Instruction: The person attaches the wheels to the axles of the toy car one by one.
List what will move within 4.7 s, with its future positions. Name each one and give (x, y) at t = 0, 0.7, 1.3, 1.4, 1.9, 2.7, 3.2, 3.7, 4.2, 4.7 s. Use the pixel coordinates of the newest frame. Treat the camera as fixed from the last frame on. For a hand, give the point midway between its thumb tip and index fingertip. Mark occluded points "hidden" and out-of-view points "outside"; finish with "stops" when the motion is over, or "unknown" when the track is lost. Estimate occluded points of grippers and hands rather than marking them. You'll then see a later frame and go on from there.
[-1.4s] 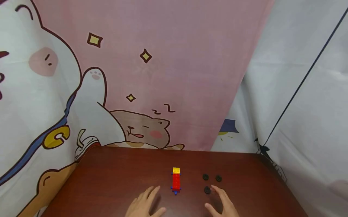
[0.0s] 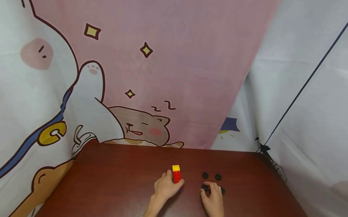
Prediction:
red, yellow and blue toy car: (177, 176) (178, 159) (181, 156) stops
black toy wheel: (205, 188) (187, 167) (186, 164) (186, 164) (186, 165) (184, 168) (185, 166) stops
left hand: (181, 180) (182, 166) (185, 161) (185, 161) (186, 161) (184, 162) (185, 162) (185, 161) (185, 162) (184, 159)
right hand: (207, 187) (191, 165) (189, 164) (189, 164) (188, 164) (188, 166) (187, 165) stops

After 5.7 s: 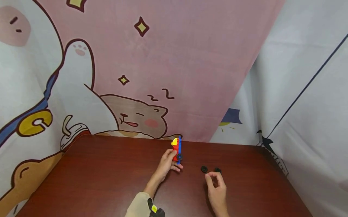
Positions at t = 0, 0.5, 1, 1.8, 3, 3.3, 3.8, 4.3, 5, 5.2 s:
red, yellow and blue toy car: (177, 150) (177, 149) (178, 150) (173, 149) (174, 155) (175, 157) (176, 159) stops
black toy wheel: (179, 158) (180, 157) (180, 157) (176, 156) (177, 162) (177, 165) (178, 167) (177, 169) stops
black toy wheel: (222, 184) (222, 182) (218, 181) (185, 161) (184, 151) (183, 151) (181, 152) stops
right hand: (211, 174) (224, 180) (216, 179) (185, 160) (187, 151) (187, 151) (185, 152) (184, 154) stops

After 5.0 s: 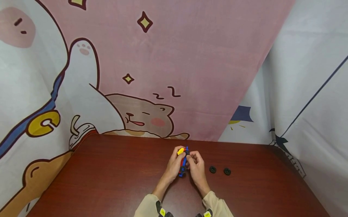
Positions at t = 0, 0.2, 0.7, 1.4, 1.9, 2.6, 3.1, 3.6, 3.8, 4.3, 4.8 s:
red, yellow and blue toy car: (183, 161) (183, 162) (183, 162) (183, 162) (186, 159) (184, 154) (188, 152) (184, 146) (184, 146) (186, 144) (183, 143)
black toy wheel: (183, 170) (182, 171) (182, 172) (182, 171) (184, 166) (185, 163) (188, 161) (189, 154) (190, 155) (191, 153) hidden
black toy wheel: (188, 153) (187, 153) (187, 154) (187, 154) (191, 151) (189, 147) (192, 145) (189, 139) (190, 139) (192, 138) (188, 136)
right hand: (192, 156) (191, 154) (191, 151) (191, 152) (197, 149) (191, 155) (196, 152) (190, 154) stops

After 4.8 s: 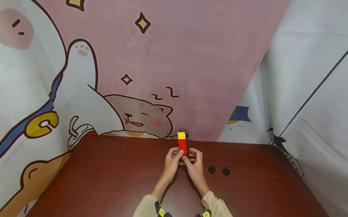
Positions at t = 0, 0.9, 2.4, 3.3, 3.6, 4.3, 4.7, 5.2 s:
red, yellow and blue toy car: (182, 143) (188, 147) (182, 148) (182, 149) (185, 150) (189, 151) stops
black toy wheel: (186, 136) hidden hidden hidden hidden (185, 143) stops
black toy wheel: (212, 170) (212, 170) (211, 171) (203, 170) (195, 166) (187, 162) stops
left hand: (186, 150) (183, 150) (185, 149) (184, 150) (188, 151) (191, 154) (192, 155) (194, 159)
right hand: (190, 153) (192, 153) (211, 166) (204, 169) (198, 165) (188, 162) (190, 161) (191, 161)

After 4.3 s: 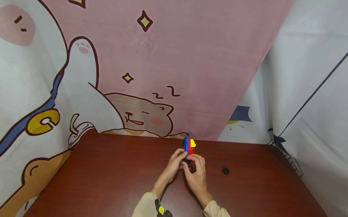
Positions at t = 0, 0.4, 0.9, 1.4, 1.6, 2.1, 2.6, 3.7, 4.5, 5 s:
red, yellow and blue toy car: (189, 150) (190, 150) (191, 152) (191, 152) (191, 152) (191, 151) (191, 151) (192, 156) (187, 160) (187, 160)
right hand: (188, 161) (190, 160) (191, 160) (189, 160) (191, 159) (197, 155) (197, 154) (200, 156) (197, 160) (225, 166)

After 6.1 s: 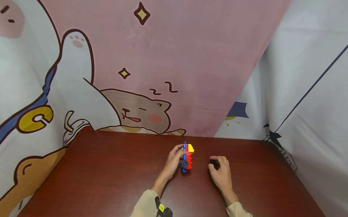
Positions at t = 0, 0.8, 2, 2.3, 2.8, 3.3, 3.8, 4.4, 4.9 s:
red, yellow and blue toy car: (188, 157) (188, 157) (186, 160) (185, 161) (184, 161) (184, 161) (181, 155) (181, 154) (183, 153)
black toy wheel: (185, 164) (185, 164) (183, 168) (181, 169) (182, 168) (181, 168) (176, 162) stops
black toy wheel: (214, 163) (196, 150) hidden hidden hidden hidden (175, 148) (175, 146) (180, 145)
left hand: (190, 149) (190, 147) (189, 149) (190, 150) (191, 149) (191, 150) (181, 146) stops
right hand: (215, 162) (199, 149) (190, 150) (191, 149) (191, 149) (192, 149) (193, 149) (190, 152) (191, 152)

